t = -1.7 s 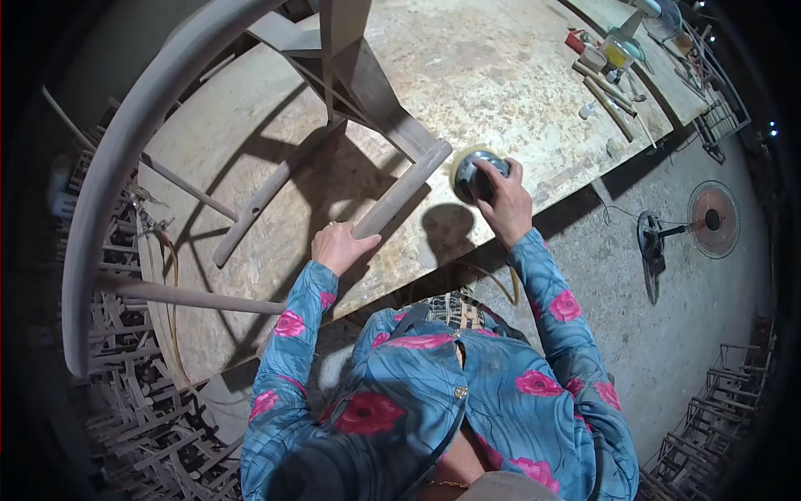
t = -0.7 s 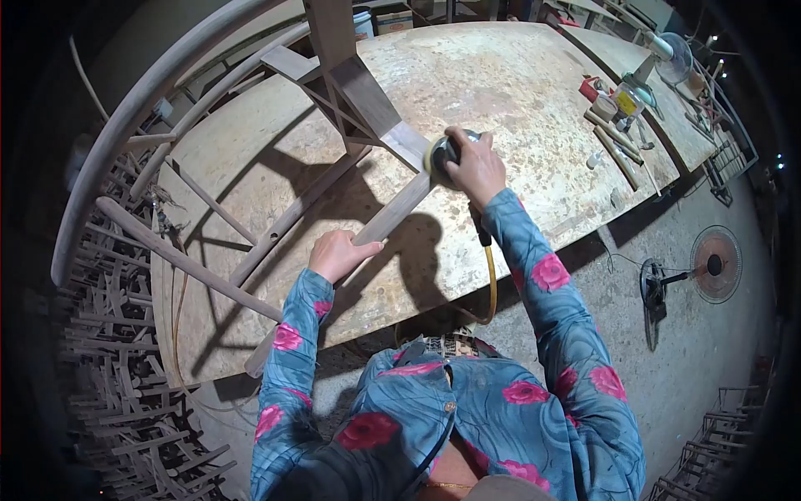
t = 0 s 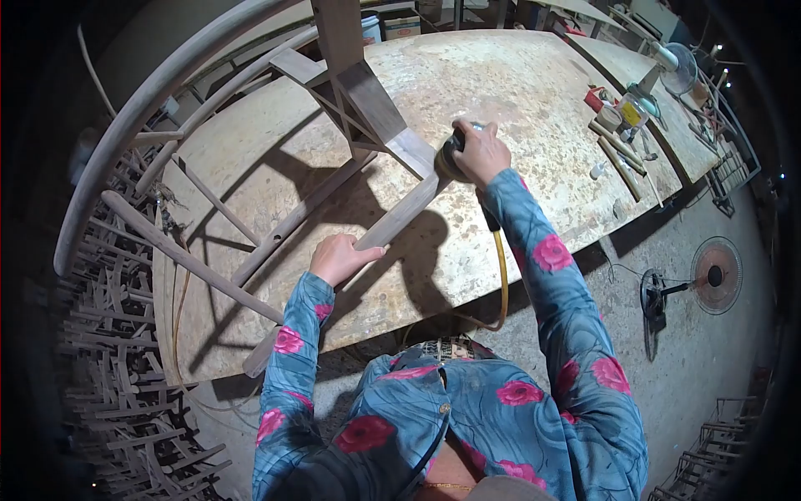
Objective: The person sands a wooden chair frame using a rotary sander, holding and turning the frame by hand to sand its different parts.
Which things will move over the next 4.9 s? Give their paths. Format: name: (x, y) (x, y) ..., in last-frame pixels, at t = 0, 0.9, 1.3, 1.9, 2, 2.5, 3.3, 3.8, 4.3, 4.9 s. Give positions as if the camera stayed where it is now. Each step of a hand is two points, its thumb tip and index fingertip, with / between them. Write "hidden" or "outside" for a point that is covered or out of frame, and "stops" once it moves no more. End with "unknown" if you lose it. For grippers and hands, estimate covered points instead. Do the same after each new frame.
rotary sander with yellow pad: (459, 157) (455, 156) (456, 161) (459, 159) (489, 146) (442, 175) (451, 153) (437, 164) (405, 185) (406, 190)
left hand: (382, 254)/(354, 256) (381, 252)/(352, 256) (377, 250)/(349, 255) (376, 247)/(346, 253) (376, 247)/(347, 253) (370, 239)/(340, 246) (374, 244)/(350, 242) (375, 246)/(346, 248) (371, 244)/(350, 241) (360, 232)/(340, 234)
right hand: (459, 148)/(456, 126) (456, 156)/(449, 132) (454, 164)/(452, 135) (457, 171)/(460, 136) (484, 156)/(490, 125) (443, 203)/(440, 168) (446, 144)/(436, 131) (432, 162)/(422, 145) (408, 202)/(396, 165) (409, 221)/(404, 178)

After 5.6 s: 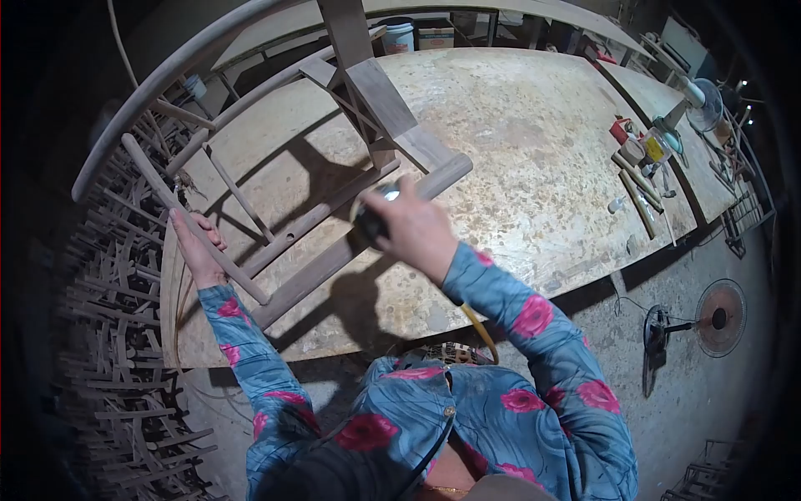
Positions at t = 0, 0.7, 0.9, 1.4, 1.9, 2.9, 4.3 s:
wooden chair frame: (357, 125) (357, 130) (356, 130) (337, 150) (317, 141) (276, 196) (359, 218)
rotary sander with yellow pad: (379, 215) (475, 153) (426, 174) (415, 188) (308, 258) (298, 315) (358, 339)
left hand: (168, 212)/(201, 226) (172, 220)/(204, 237) (172, 215)/(203, 232) (171, 199)/(200, 219) (168, 182)/(202, 198) (181, 214)/(225, 228) (258, 313)/(292, 322)
right hand: (383, 231)/(368, 195) (470, 142)/(466, 125) (418, 172)/(415, 152) (414, 192)/(408, 155) (327, 281)/(300, 258) (306, 321)/(282, 299) (374, 346)/(352, 336)

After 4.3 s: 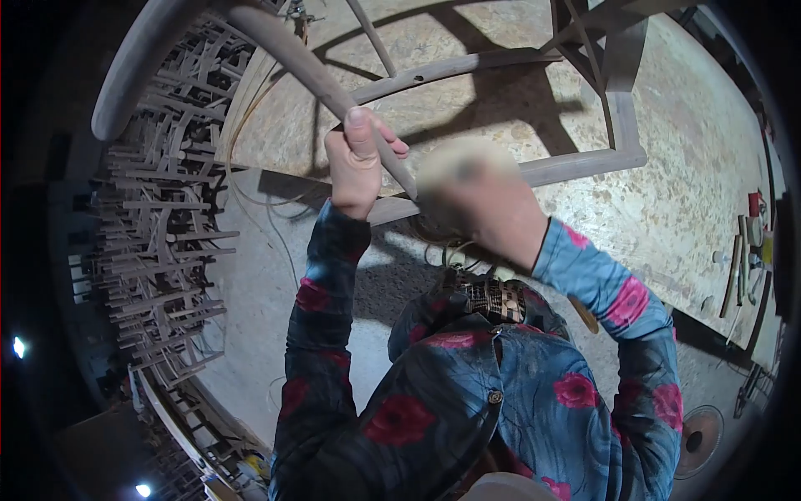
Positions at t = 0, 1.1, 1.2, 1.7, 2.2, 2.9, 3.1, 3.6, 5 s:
wooden chair frame: (538, 63) (493, 62) (491, 60) (475, 59) (487, 57) (525, 109) (530, 110) (519, 64) outside
rotary sander with yellow pad: (451, 198) (439, 162) (447, 170) (445, 166) (444, 187) (408, 203) (399, 206) (455, 197) (595, 83)
left hand: (351, 106)/(386, 139) (362, 119)/(395, 150) (362, 118)/(395, 149) (369, 128)/(398, 155) (357, 100)/(392, 138) (358, 132)/(392, 156) (350, 129)/(386, 152) (310, 34)/(354, 78) outside
right hand: (464, 215)/(447, 191) (431, 171)/(412, 148) (439, 179)/(416, 151) (427, 169)/(410, 145) (451, 199)/(430, 174) (334, 217)/(332, 200) (340, 216)/(342, 205) (457, 237)/(430, 207) (587, 100)/(615, 83)

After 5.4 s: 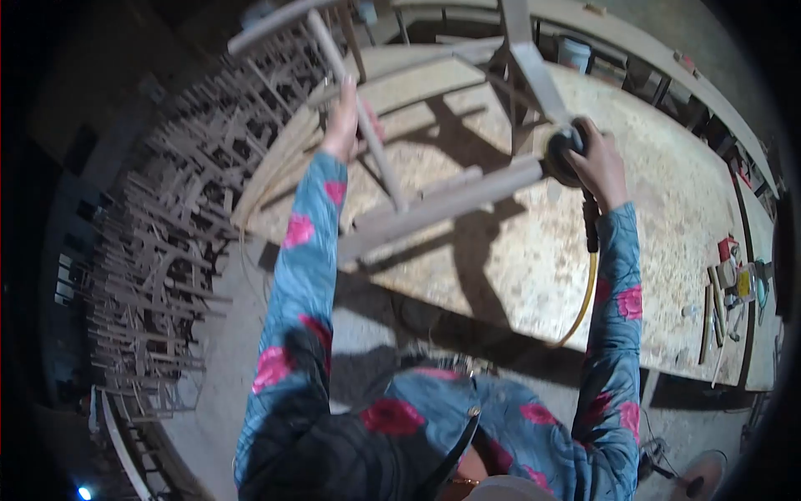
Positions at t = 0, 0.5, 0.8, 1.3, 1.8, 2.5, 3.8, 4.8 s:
wooden chair frame: (463, 88) (443, 139) (437, 144) (425, 138) (419, 135) (419, 142) (424, 140) (421, 128)
rotary sander with yellow pad: (567, 154) (362, 265) (367, 272) (359, 275) (349, 271) (375, 263) (453, 257) (369, 274)
left hand: (344, 77)/(367, 111) (368, 82)/(388, 115) (375, 85)/(395, 116) (377, 85)/(398, 117) (379, 85)/(401, 117) (381, 89)/(404, 120) (378, 85)/(397, 116) (376, 81)/(398, 112)
right hand: (569, 149)/(576, 123) (365, 295)/(353, 272) (373, 305)/(363, 268) (366, 301)/(354, 268) (356, 294)/(348, 263) (375, 279)/(383, 251) (449, 272)/(492, 237) (370, 288)/(360, 282)

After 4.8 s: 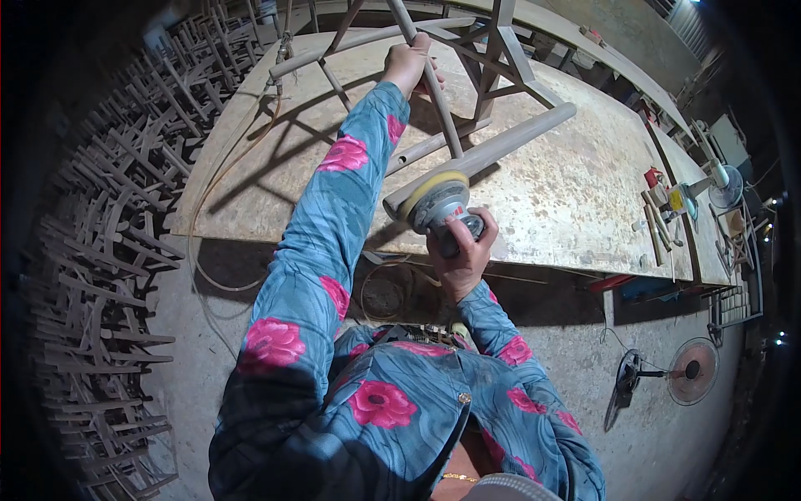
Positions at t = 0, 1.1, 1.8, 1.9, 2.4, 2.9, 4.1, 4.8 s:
wooden chair frame: (461, 78) (465, 84) (465, 80) (465, 82) (463, 82) (467, 84) (475, 87) (475, 78)
rotary sander with yellow pad: (443, 210) (454, 208) (452, 217) (446, 221) (450, 207) (448, 205) (487, 183) (519, 162)
left hand: (425, 31)/(432, 63) (440, 39)/(442, 73) (438, 38)/(440, 72) (437, 38)/(439, 71) (432, 35)/(436, 70) (432, 35)/(438, 71) (434, 38)/(434, 73) (419, 34)/(419, 67)
right hand: (432, 232)/(448, 215) (444, 230)/(466, 202) (443, 238)/(465, 211) (437, 243)/(457, 215) (440, 231)/(458, 204) (442, 227)/(460, 194) (473, 200)/(500, 178) (514, 168)/(540, 163)

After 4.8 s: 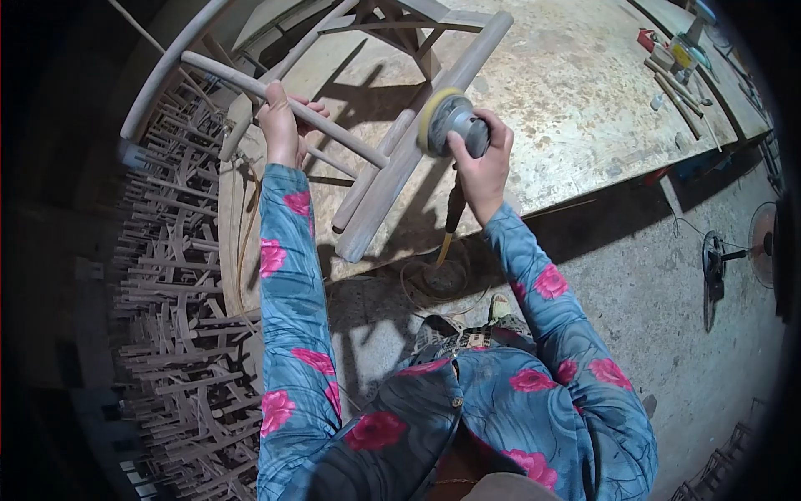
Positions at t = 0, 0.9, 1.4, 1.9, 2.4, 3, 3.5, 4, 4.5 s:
rotary sander with yellow pad: (453, 127) (419, 197) (425, 181) (406, 227) (400, 242) (404, 231) (404, 231) (393, 236) (400, 212)
left hand: (270, 79)/(300, 101) (265, 74)/(295, 90) (272, 78)/(301, 96) (268, 78)/(299, 93) (270, 77)/(302, 93) (274, 76)/(306, 93) (281, 78)/(311, 96) (280, 77)/(312, 97) (289, 78)/(321, 99)
right hand: (451, 137)/(478, 113) (412, 204)/(444, 185) (416, 199)/(433, 172) (397, 243)/(422, 221) (390, 259)/(411, 242) (396, 248)/(410, 228) (399, 249)/(407, 225) (393, 257)/(389, 224) (404, 235)/(391, 195)

